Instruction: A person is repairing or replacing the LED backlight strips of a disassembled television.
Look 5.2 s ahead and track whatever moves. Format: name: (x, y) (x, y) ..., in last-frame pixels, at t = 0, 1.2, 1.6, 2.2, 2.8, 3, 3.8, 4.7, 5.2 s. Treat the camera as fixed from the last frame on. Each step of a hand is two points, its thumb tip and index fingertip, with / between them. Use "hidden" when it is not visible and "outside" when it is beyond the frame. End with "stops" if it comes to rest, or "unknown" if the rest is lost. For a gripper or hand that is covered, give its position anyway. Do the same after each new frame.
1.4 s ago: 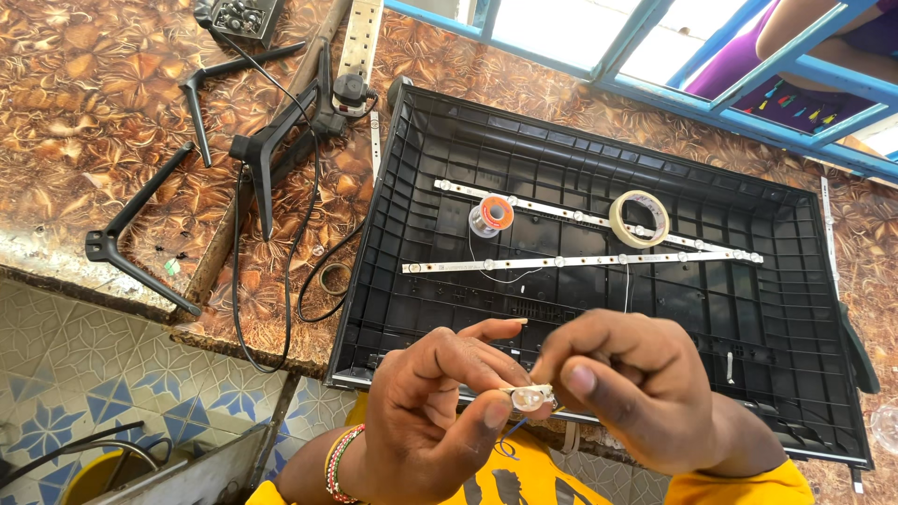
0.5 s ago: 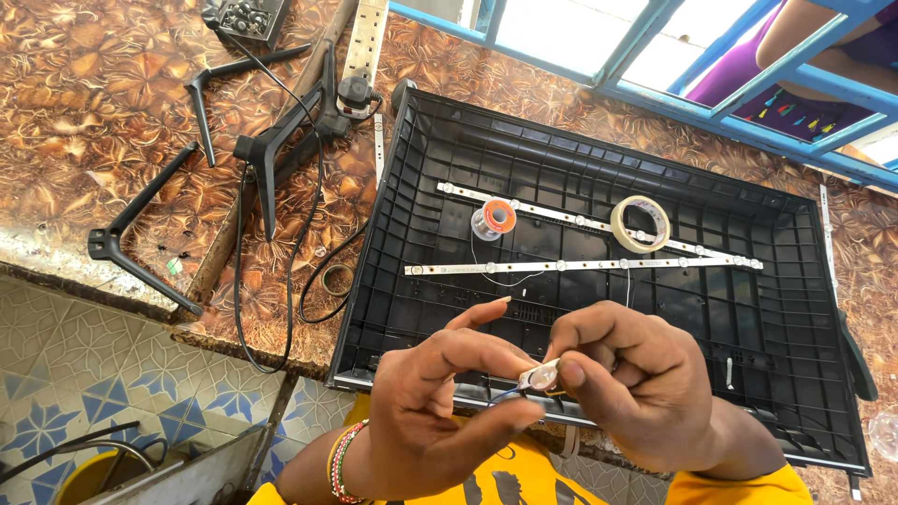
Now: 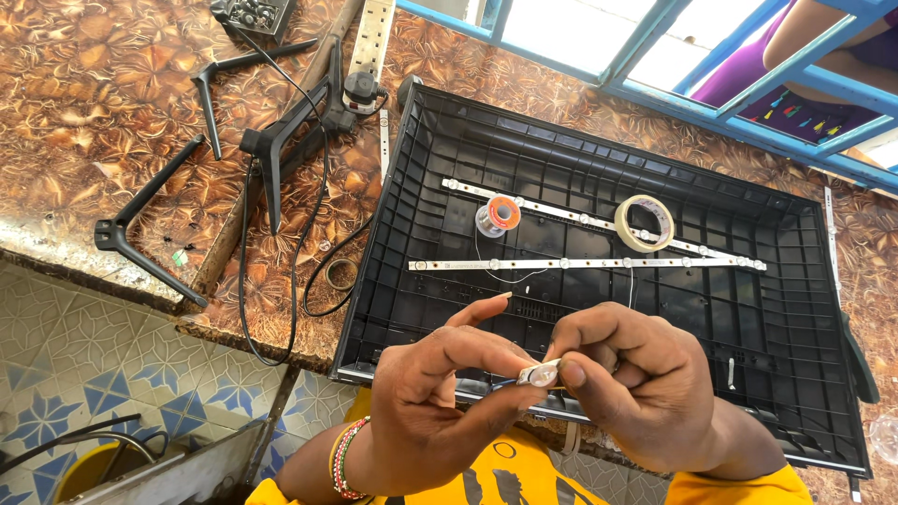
small white LED strip piece with lens: (540, 375) (504, 315) (505, 328) (475, 275) (473, 160) (484, 165) (459, 216) stops
purple and gold 9V battery with wire leads: hidden (573, 347) (573, 358) (533, 308) (611, 348) (604, 379) (520, 289) (451, 272) (474, 250)
left hand: (535, 393)/(516, 374) (494, 324)/(502, 316) (496, 337)/(499, 333) (463, 292)/(469, 284) (470, 154)/(475, 145) (480, 156)/(492, 160) (488, 320)/(494, 293) (445, 241)/(450, 225) (439, 202)/(449, 205)
right hand: (567, 365)/(552, 358) (715, 359)/(711, 336) (731, 383)/(714, 350) (605, 337)/(570, 334) (604, 311)/(592, 287) (598, 341)/(585, 321) (506, 233)/(503, 220) (472, 230)/(455, 224) (474, 213)/(466, 205)

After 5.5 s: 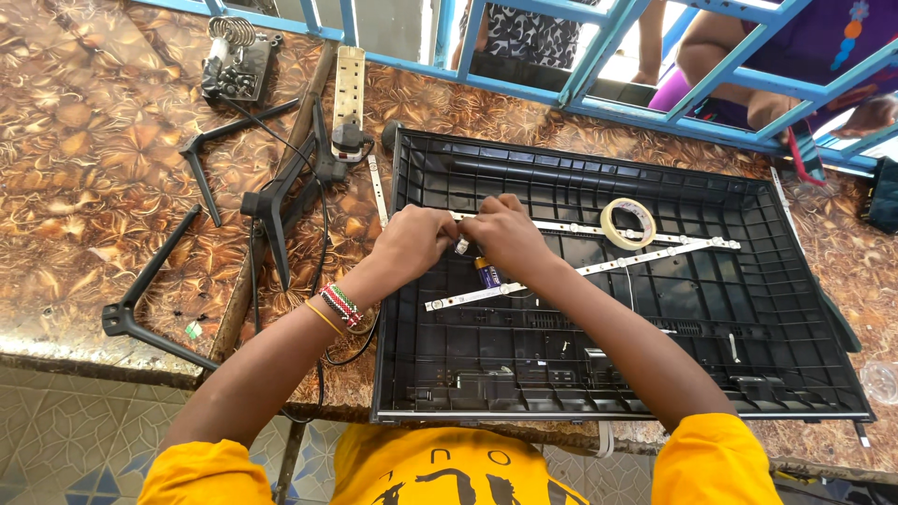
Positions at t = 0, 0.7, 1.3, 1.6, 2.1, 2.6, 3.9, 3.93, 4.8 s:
left hand: (445, 238)/(453, 239) (449, 244)/(458, 226) (446, 241)/(456, 225) (445, 240)/(454, 227) (445, 232)/(458, 218) (451, 233)/(459, 236) (451, 238)/(445, 244) stops

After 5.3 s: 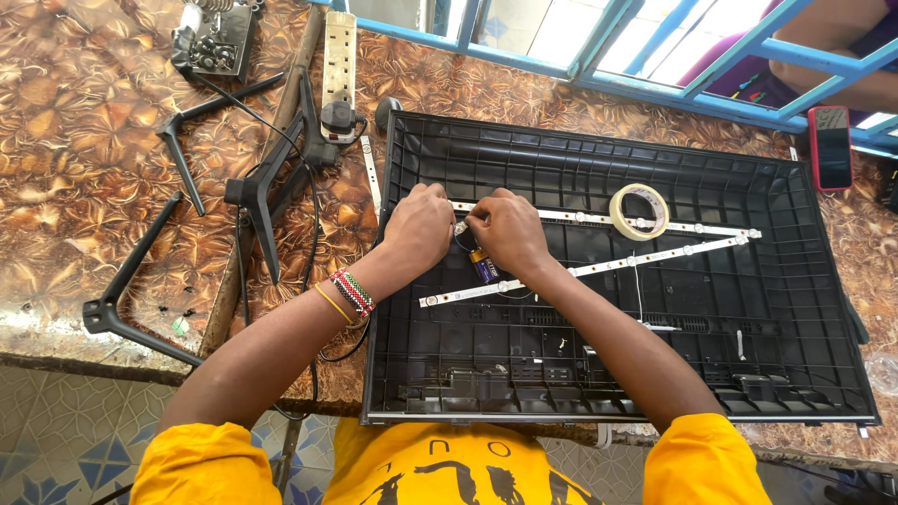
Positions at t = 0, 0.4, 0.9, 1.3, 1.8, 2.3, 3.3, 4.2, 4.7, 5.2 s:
purple and gold 9V battery with wire leads: (483, 267) (484, 266) (484, 265) (484, 266) (483, 266) (483, 267) (511, 256) (487, 263) stops
left hand: (447, 222)/(441, 229) (447, 223)/(442, 227) (450, 226)/(447, 230) (450, 227)/(450, 228) (453, 227)/(458, 224) (458, 228)/(463, 223) (465, 229)/(464, 228) (455, 228)/(458, 223) stops
right hand: (472, 219)/(472, 219) (472, 219)/(472, 218) (472, 218)/(471, 217) (471, 218)/(472, 219) (471, 219)/(472, 220) (472, 219)/(471, 220) (532, 213)/(535, 202) (482, 226)/(481, 225) (478, 215)/(477, 212) (478, 221)/(475, 218)

